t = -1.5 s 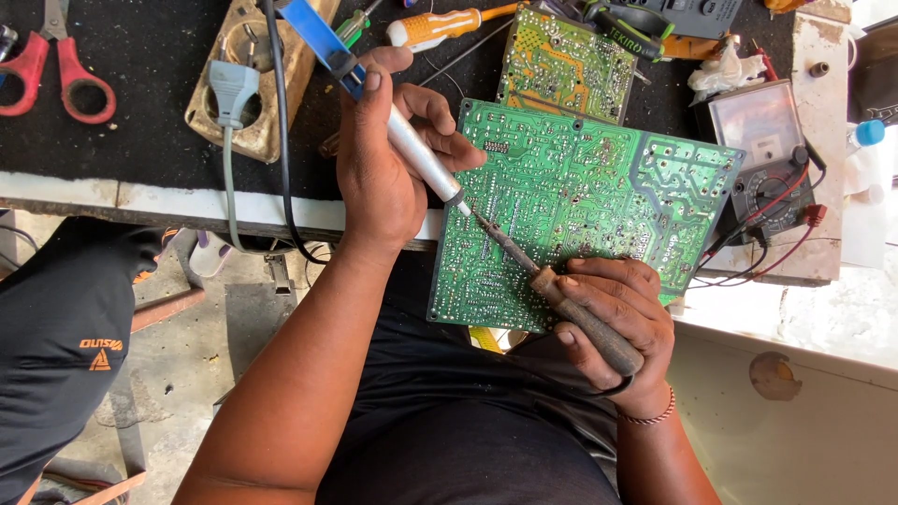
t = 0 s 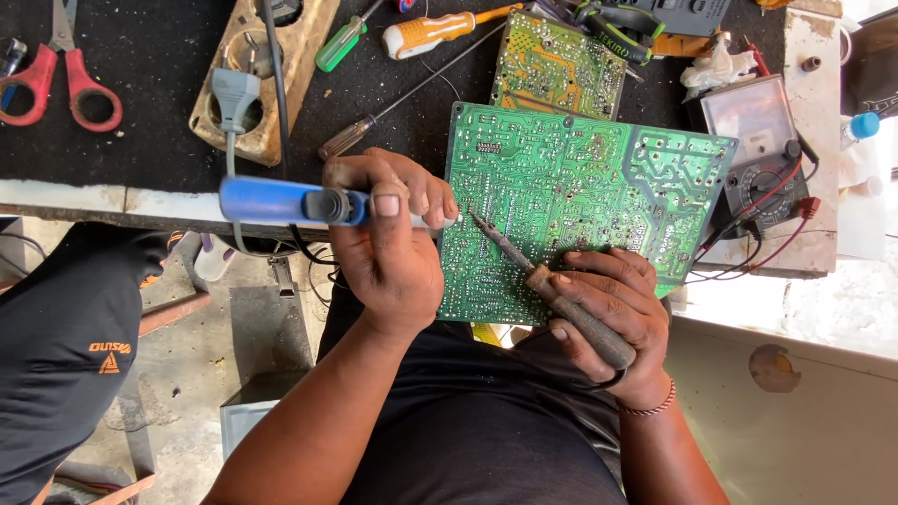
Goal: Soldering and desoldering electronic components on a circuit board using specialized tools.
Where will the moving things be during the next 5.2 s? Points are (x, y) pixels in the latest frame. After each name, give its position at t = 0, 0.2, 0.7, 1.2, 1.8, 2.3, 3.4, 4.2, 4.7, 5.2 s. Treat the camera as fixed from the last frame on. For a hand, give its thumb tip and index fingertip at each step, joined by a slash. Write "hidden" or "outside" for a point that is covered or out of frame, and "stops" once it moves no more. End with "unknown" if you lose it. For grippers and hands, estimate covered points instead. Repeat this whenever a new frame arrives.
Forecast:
large green circuit board: (578, 213) (580, 213) (580, 214) (582, 215) (572, 224) (576, 223) (655, 172) (884, 139) outside outside
blue and silver desoldering pump: (344, 208) (362, 223) (384, 236) (403, 244) (362, 115) (428, 137) (497, 80) (782, 69) outside outside
soldering iron: (558, 295) (558, 294) (558, 296) (556, 295) (573, 290) (601, 274) (779, 286) outside outside outside
left hand: (393, 188)/(395, 197) (416, 203)/(414, 205) (438, 215)/(437, 215) (446, 219)/(451, 220) (434, 128)/(405, 107) (467, 143)/(449, 143) (568, 59)/(564, 72) (828, 97)/outside outside outside
right hand: (556, 324)/(559, 286) (557, 324)/(558, 286) (555, 324)/(555, 286) (553, 325)/(555, 285) (580, 321)/(575, 279) (601, 324)/(614, 268) (649, 335)/(767, 325) outside outside outside

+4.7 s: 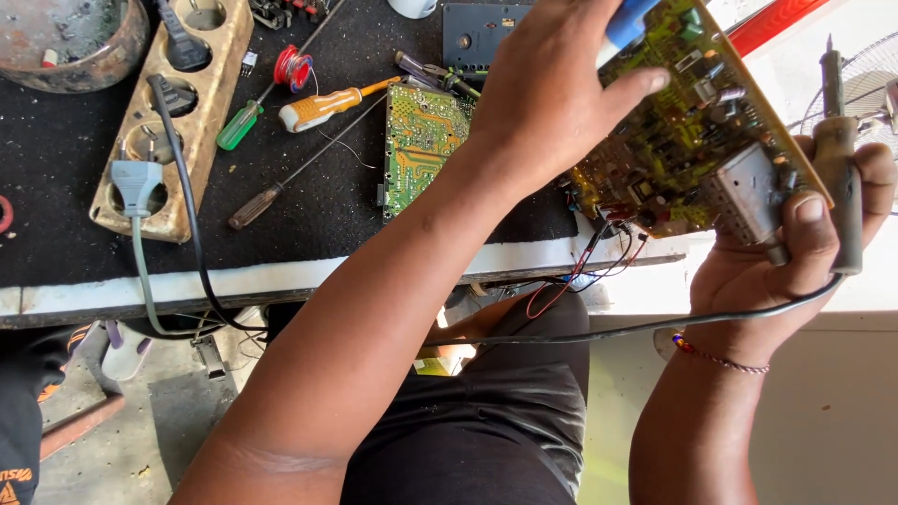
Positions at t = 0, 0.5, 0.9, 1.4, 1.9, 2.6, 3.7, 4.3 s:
large green circuit board: (688, 133) (687, 139) (609, 183) (501, 206) (479, 213) (473, 211) (486, 212) (488, 209)
blue and silver desoldering pump: (617, 35) (635, 26) (518, 100) (373, 217) (346, 254) (346, 244) (351, 241) (356, 238)
soldering iron: (838, 157) (831, 163) (749, 209) (575, 275) (503, 294) (502, 311) stops
left hand: (661, 78)/outside (684, 80)/outside (581, 134)/(548, 32) (438, 223)/(401, 165) (400, 246)/(386, 210) (393, 244)/(375, 208) (389, 239)/(380, 208) (389, 237)/(376, 205)
right hand: (805, 208)/(871, 154) (799, 216)/(866, 156) (676, 284)/(753, 228) (505, 338)/(571, 293) (457, 353)/(495, 318) (508, 354)/(509, 301) (510, 340)/(500, 298) (504, 342)/(497, 301)

